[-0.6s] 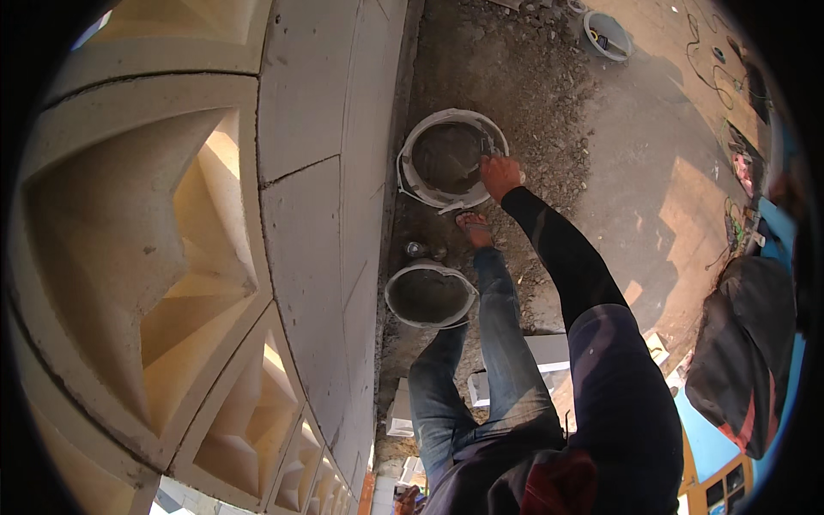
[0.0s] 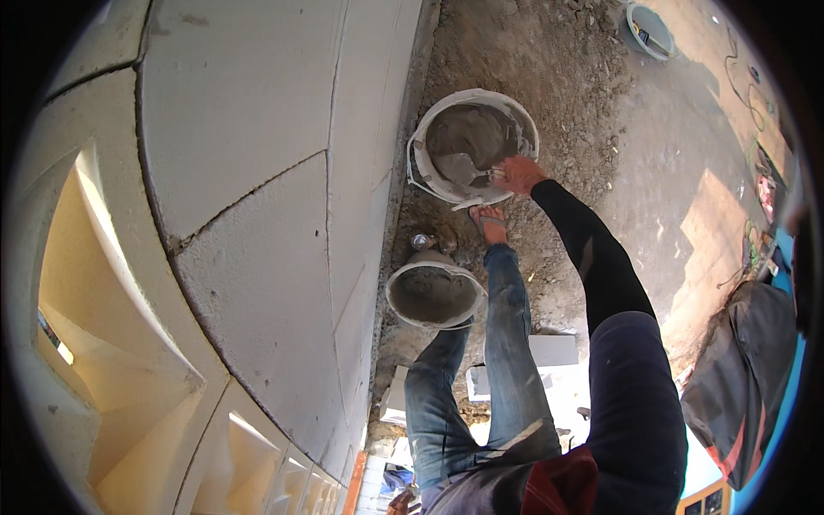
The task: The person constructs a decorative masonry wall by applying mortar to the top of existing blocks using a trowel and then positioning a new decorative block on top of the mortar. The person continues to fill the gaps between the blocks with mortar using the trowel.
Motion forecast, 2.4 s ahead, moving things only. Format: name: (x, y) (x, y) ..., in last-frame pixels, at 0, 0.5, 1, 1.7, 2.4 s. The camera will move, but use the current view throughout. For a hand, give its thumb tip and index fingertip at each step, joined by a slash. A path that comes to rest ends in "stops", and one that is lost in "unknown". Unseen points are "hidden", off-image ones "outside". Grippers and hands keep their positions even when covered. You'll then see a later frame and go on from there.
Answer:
metal trowel with wooden handle: (467, 170) (533, 303) outside hidden hidden
left hand: (404, 494)/(408, 490) (404, 441)/(409, 434) (433, 406)/(439, 398) (427, 405)/(433, 395) (413, 408)/(421, 405)
right hand: (495, 182)/(504, 172) (551, 349)/(572, 319) outside unknown

